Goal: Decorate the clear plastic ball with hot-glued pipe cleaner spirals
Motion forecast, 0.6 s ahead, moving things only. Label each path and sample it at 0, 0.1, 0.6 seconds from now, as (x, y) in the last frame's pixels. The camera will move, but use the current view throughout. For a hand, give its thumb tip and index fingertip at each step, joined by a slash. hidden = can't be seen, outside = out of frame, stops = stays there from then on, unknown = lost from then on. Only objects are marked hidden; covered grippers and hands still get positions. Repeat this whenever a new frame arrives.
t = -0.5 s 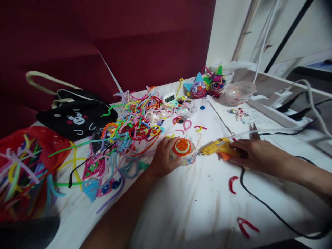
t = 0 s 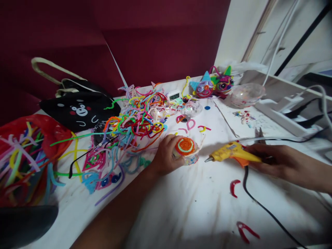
yellow hot glue gun: (232, 152) (234, 153) (239, 144)
right hand: (246, 163)/(240, 156) (252, 166)/(241, 156) (255, 166)/(240, 145)

